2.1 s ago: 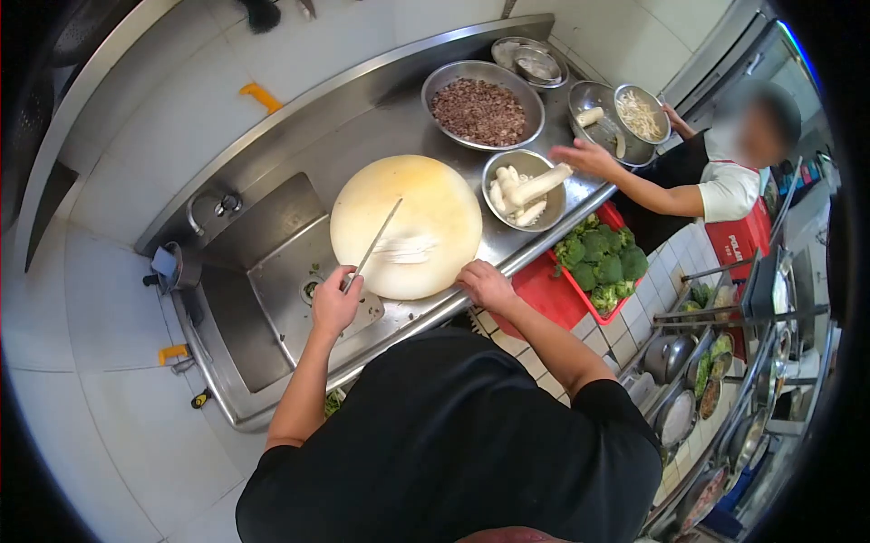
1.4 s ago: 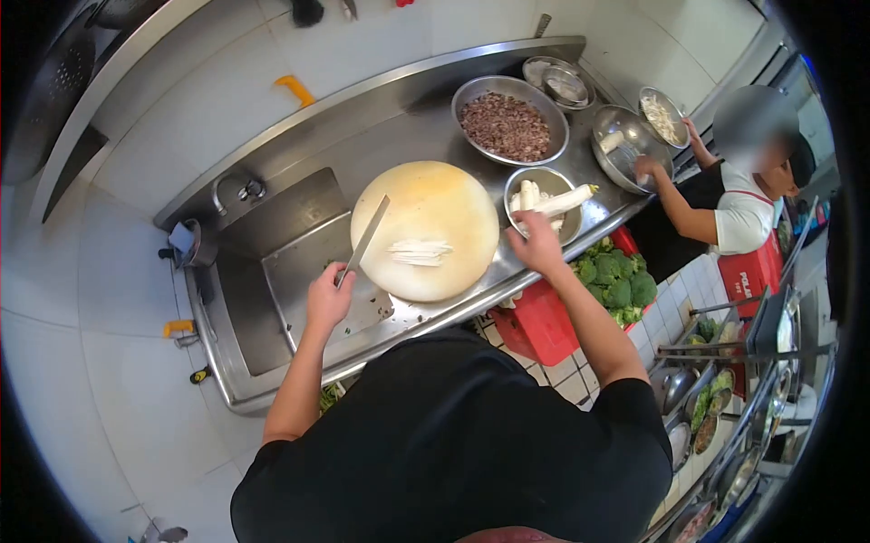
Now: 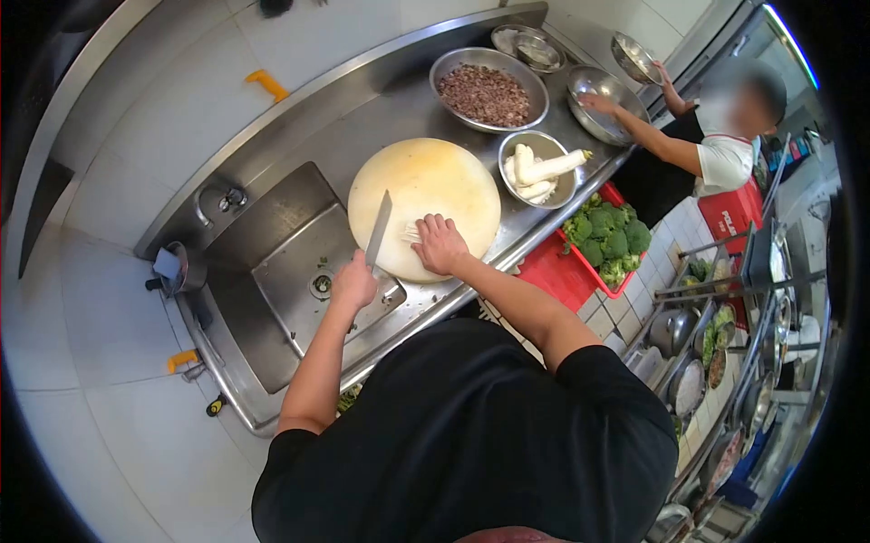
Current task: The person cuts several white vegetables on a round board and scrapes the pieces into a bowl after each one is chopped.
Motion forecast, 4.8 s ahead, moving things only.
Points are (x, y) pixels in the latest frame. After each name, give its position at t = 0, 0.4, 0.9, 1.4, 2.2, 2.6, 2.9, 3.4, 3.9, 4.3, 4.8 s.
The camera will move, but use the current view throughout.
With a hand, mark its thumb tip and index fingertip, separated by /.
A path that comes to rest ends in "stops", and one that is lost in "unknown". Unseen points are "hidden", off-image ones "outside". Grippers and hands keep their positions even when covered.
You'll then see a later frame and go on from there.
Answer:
steel cleaver with wooden handle: (377, 235) (402, 245) (403, 243) (406, 235) (399, 250) (405, 242) (410, 246) (416, 237) (422, 230) (425, 231) (428, 235)
bunch of cut white vegetable pieces: (415, 235) (419, 237) (426, 237) (443, 246) (423, 242) (425, 241) (423, 242) (428, 241) (434, 242) (436, 243) (445, 243)
left hand: (369, 271)/(361, 260) (397, 289)/(383, 277) (401, 277)/(391, 274) (399, 266)/(388, 263) (396, 285)/(386, 283) (400, 278)/(392, 277) (405, 284)/(396, 282) (412, 276)/(402, 273) (417, 269)/(407, 266) stops
right hand: (415, 248)/(422, 222) (422, 252)/(425, 223) (431, 250)/(426, 229) (418, 209)/(413, 209) (432, 261)/(427, 228) (431, 244)/(426, 234) (429, 241)/(425, 235) (430, 241)/(426, 235) (435, 241)/(431, 233) (440, 241)/(435, 235) (445, 253)/(439, 230)

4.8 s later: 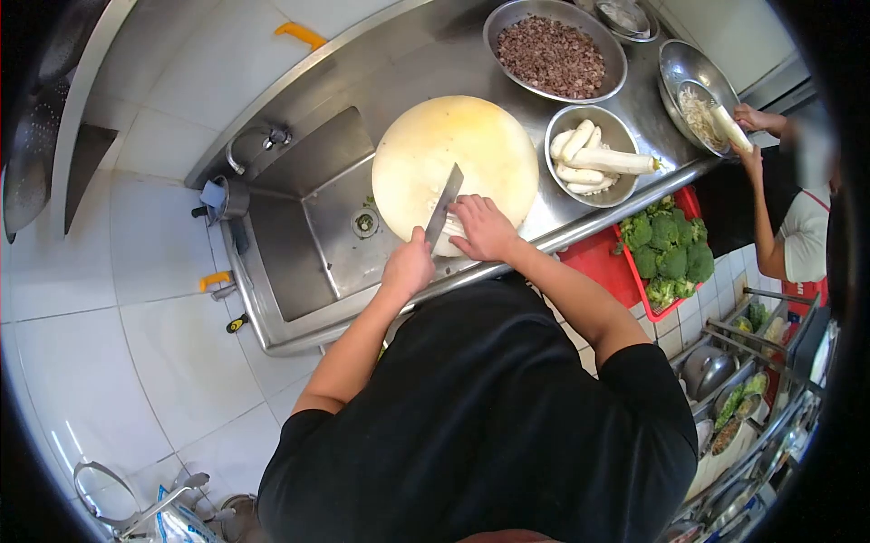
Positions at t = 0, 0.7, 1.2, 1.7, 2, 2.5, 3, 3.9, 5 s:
steel cleaver with wooden handle: (442, 209) (432, 204) (438, 216) (449, 206) (446, 214) (453, 224) (465, 213) (475, 212) (475, 230)
bunch of cut white vegetable pieces: (453, 224) (448, 215) (450, 215) stops
left hand: (427, 244)/(419, 240) (415, 243)/(407, 238) (422, 249)/(413, 244) (433, 241)/(425, 237) (429, 253)/(419, 247) (437, 256)/(428, 251) (446, 250)/(437, 245) (457, 251)/(448, 247) (459, 267)/(450, 261)
right hand: (455, 233)/(453, 207) (457, 216)/(457, 209) (457, 218)/(455, 209) (461, 218)/(460, 209) (467, 218)/(467, 210) (471, 222)/(471, 214) (476, 224)/(476, 216) (488, 227)/(487, 215) (493, 231)/(493, 220)

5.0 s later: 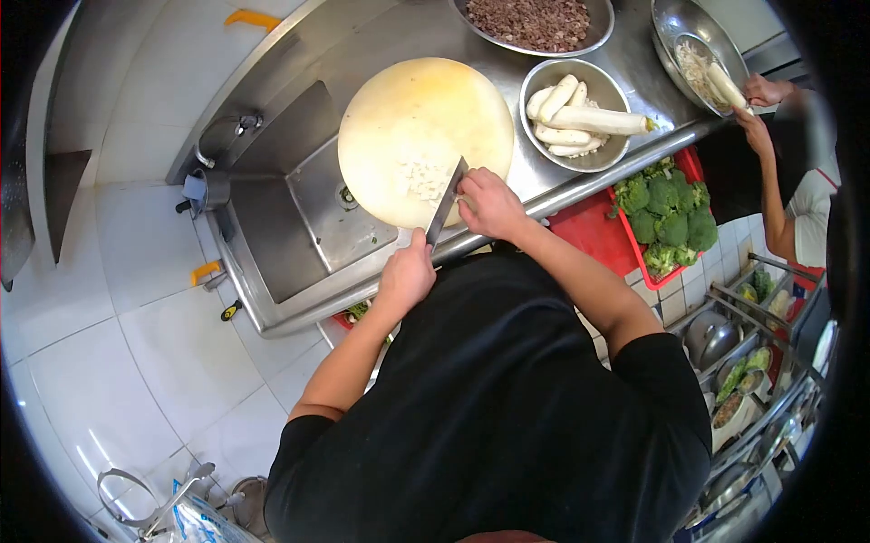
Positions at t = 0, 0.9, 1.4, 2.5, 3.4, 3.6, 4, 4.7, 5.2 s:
steel cleaver with wooden handle: (444, 204) (407, 154) (398, 203) (398, 189) (405, 199) (407, 200) (410, 206) (415, 205) (401, 198)
bunch of cut white vegetable pieces: (426, 181) (397, 161) stops
left hand: (429, 244)/(419, 238) (383, 202)/(378, 190) (363, 222)/(358, 211) (374, 232)/(369, 223) (380, 241)/(377, 231) (381, 242)/(376, 234) (384, 243)/(381, 235) (387, 245)/(383, 236) (372, 240)/(384, 217)
right hand: (464, 203)/(463, 191) (471, 177)/(472, 164) (384, 151)/(392, 149) (458, 208)/(458, 200) (457, 205)/(458, 203) (456, 204)/(457, 202) (451, 199)/(452, 196) (455, 195)/(452, 194) (470, 179)/(475, 171)

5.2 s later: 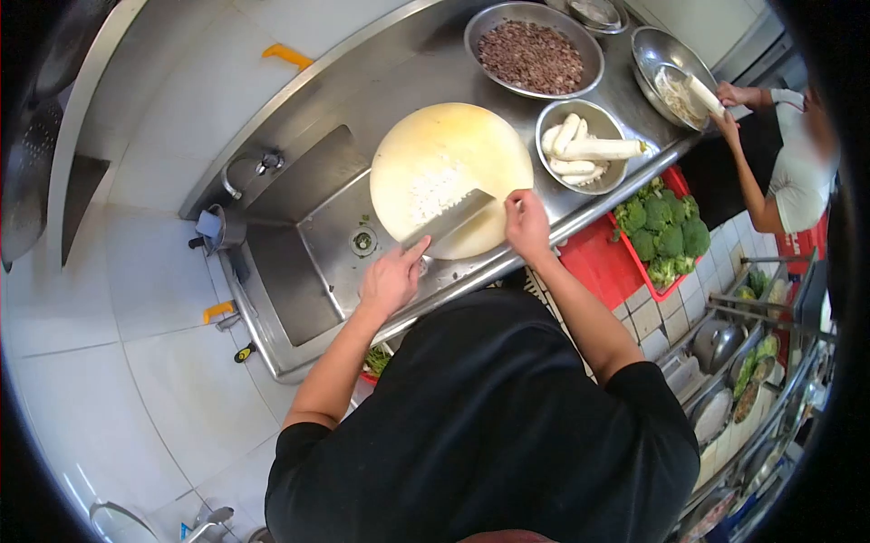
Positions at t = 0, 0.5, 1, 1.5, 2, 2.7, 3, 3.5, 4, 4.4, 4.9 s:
steel cleaver with wooden handle: (443, 224) (413, 232) (413, 228) (483, 202) (566, 156) (387, 194) (421, 200) (379, 226) (450, 225) (497, 189) (534, 123)
bunch of cut white vegetable pieces: (438, 191) (438, 191) (432, 193) (492, 159) (577, 123) (590, 130) stops
left hand: (416, 265)/(427, 243) (367, 261)/(379, 247) (407, 251)/(411, 255) (478, 226)/(478, 234) (566, 158)/(561, 156) (380, 235)/(381, 233) (403, 242)/(402, 229) (370, 252)/(370, 258) (447, 246)/(447, 253) (486, 215)/(483, 219) (513, 158)/(512, 159)
right hand: (502, 206)/(505, 199) (447, 183)/(468, 144) (424, 209)/(447, 170) (479, 168)/(510, 142) (567, 113)/(580, 107) (475, 158)/(479, 133) (438, 192)/(447, 160) (439, 208)/(443, 188) (453, 193)/(472, 176) (501, 154)/(514, 142) (616, 120)/(615, 110)

